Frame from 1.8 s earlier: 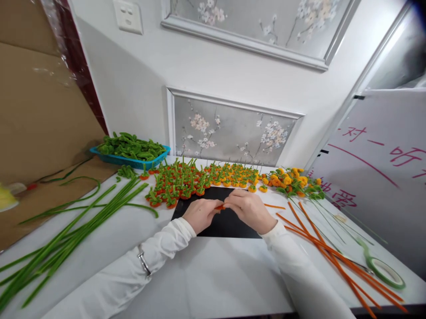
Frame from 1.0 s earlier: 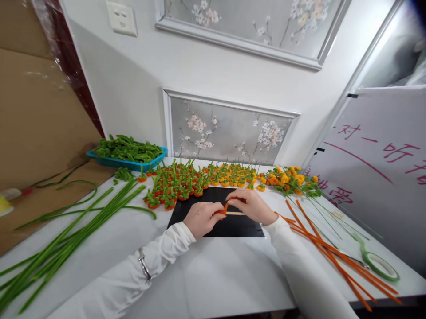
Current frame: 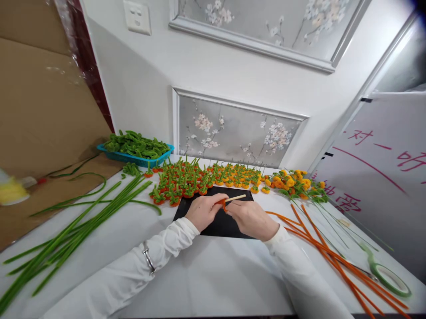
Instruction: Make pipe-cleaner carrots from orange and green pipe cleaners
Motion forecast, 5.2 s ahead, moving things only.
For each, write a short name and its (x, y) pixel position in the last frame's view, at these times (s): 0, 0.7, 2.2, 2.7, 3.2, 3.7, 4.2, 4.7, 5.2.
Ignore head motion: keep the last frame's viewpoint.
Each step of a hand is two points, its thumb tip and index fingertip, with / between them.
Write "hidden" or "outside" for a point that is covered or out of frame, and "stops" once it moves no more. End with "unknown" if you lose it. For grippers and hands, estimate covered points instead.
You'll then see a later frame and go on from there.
thin wooden stick: (230, 199) (235, 213) (235, 214) (233, 213) (237, 212) (237, 211) (231, 195) (222, 198) hidden
left hand: (220, 204)/(228, 197) (228, 214)/(230, 214) (228, 215)/(228, 220) (231, 214)/(225, 216) (229, 212)/(228, 214) (229, 210)/(231, 208) (224, 199)/(229, 198) (229, 203)/(225, 210) (227, 207)/(226, 217)
right hand: (232, 211)/(230, 216) (235, 203)/(235, 208) (233, 204)/(233, 211) (233, 206)/(233, 213) (234, 205)/(234, 209) (231, 207)/(234, 215) (228, 203)/(226, 209) (234, 201)/(225, 201) (230, 202)/(227, 204)

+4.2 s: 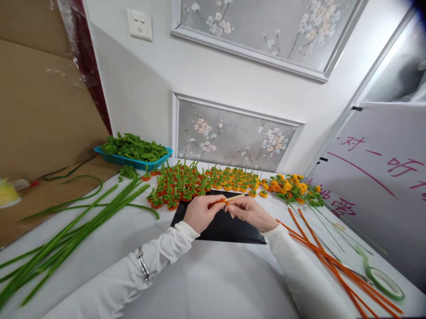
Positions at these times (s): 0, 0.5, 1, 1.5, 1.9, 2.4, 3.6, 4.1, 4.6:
orange pipe cleaner: (224, 201) (220, 203) (222, 207) (225, 213) (222, 214) (225, 211) (225, 202) (223, 201) (223, 198)
thin wooden stick: (230, 199) (221, 202) hidden hidden hidden (223, 212) (229, 197) stops
left hand: (223, 203)/(228, 202) (228, 207)/(224, 214) (227, 211)/(225, 221) (224, 213)/(225, 216) (223, 216)/(226, 216) (221, 214)/(222, 221) (226, 205)/(230, 203) (226, 206)/(232, 204) (223, 202)/(225, 192)
right hand: (228, 207)/(226, 213) (233, 205)/(224, 205) (229, 206)/(226, 208) (228, 211)/(229, 215) (227, 212)/(229, 215) (232, 211)/(228, 212) (231, 207)/(234, 217) (227, 201)/(229, 199) (228, 200)/(228, 193)

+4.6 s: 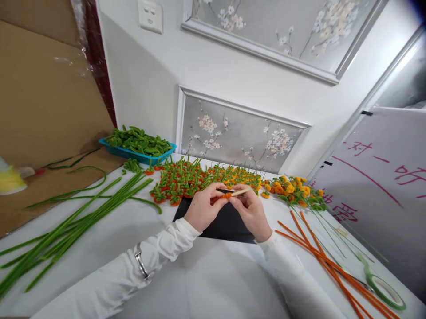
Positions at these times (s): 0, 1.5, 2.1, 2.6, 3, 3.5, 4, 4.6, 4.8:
orange pipe cleaner: (227, 196) (227, 196) (230, 203) (234, 207) (229, 204) (234, 204) (231, 204) (230, 207) (232, 210)
thin wooden stick: (235, 193) (228, 190) (235, 201) (241, 210) (234, 199) (239, 207) (235, 200) (237, 209) (238, 212)
left hand: (227, 200)/(229, 190) (224, 195)/(227, 192) (227, 205)/(230, 202) (230, 210)/(234, 207) (224, 201)/(227, 198) (229, 209)/(233, 207) (226, 204)/(228, 205) (227, 208)/(234, 207) (228, 213)/(235, 214)
right hand: (232, 198)/(232, 191) (232, 205)/(227, 204) (238, 198)/(233, 200) (235, 204)/(236, 213) (234, 216)/(241, 228) (239, 195)/(238, 198) (237, 212)/(240, 222) (238, 201)/(234, 205) (237, 200)/(237, 205)

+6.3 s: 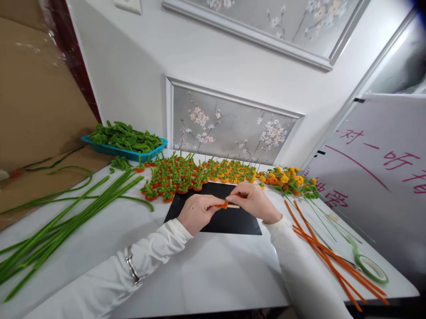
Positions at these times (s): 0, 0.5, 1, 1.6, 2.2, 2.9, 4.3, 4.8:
orange pipe cleaner: (224, 205) (218, 193) (220, 194) (228, 206) (221, 196) (224, 203) (222, 199) (225, 204)
thin wooden stick: (231, 206) (222, 189) (221, 190) (233, 207) (224, 191) hidden (225, 196) (229, 203)
left hand: (219, 205)/(228, 204) (220, 198)/(224, 186) (219, 196)/(223, 195) (225, 209)/(230, 211) (220, 199)/(224, 190) (222, 207)/(228, 201) (220, 203)/(226, 194) (223, 207)/(229, 202)
right hand: (228, 197)/(230, 202) (227, 201)/(233, 212) (230, 200)/(229, 207) (230, 197)/(229, 200) (232, 205)/(231, 214) (233, 195)/(229, 199) (230, 197)/(228, 199) (229, 195)/(232, 198)

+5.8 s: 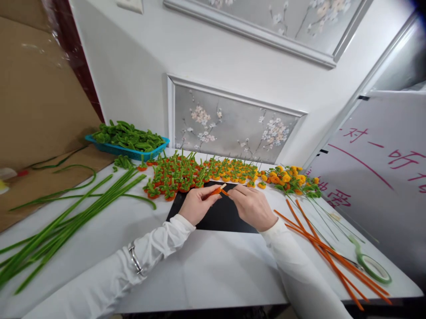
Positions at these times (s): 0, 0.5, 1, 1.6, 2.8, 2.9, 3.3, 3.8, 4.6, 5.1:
orange pipe cleaner: (219, 191) (222, 199) (224, 198) (220, 194) (221, 205) (221, 203) (220, 201) (223, 195) (215, 189) (224, 197)
thin wooden stick: (223, 187) (227, 190) (230, 194) (226, 189) hidden hidden (181, 208) hidden hidden hidden
left hand: (221, 195)/(224, 185) (223, 201)/(229, 195) (227, 202)/(230, 193) (223, 198)/(226, 187) (222, 205)/(224, 214) (221, 205)/(224, 213) (221, 202)/(223, 209) (225, 201)/(226, 202) (206, 173)/(209, 177) (218, 199)/(218, 200)
right hand: (233, 196)/(228, 197) (231, 195)/(226, 196) (234, 192)/(234, 201) (230, 198)/(233, 203) (228, 200)/(228, 207) (227, 202)/(228, 209) (225, 197)/(230, 210) (233, 190)/(228, 197) (226, 201)/(221, 204) (236, 198)/(230, 196)

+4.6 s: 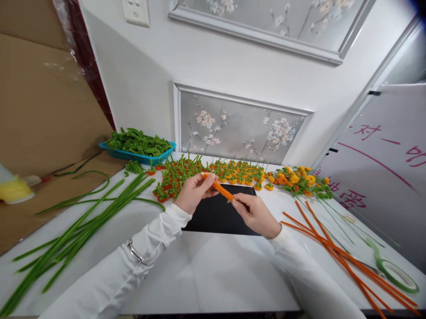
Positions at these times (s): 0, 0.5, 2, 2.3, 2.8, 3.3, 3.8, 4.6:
orange pipe cleaner: (223, 191) (232, 198) (236, 199) (236, 200) (236, 200) (236, 200) (235, 201) (229, 204)
left hand: (214, 175)/(217, 178) (226, 200)/(226, 201) (231, 201)/(231, 200) (232, 200)/(232, 201) (232, 201)/(232, 202) (234, 202)/(234, 204) (233, 204)/(234, 207) (224, 206)/(230, 209)
right hand: (234, 202)/(229, 205) (244, 199)/(238, 198) (246, 200)/(240, 197) (246, 200)/(240, 197) (245, 200)/(239, 197) (244, 201)/(239, 198) (244, 200)/(238, 198) (240, 201)/(235, 203)

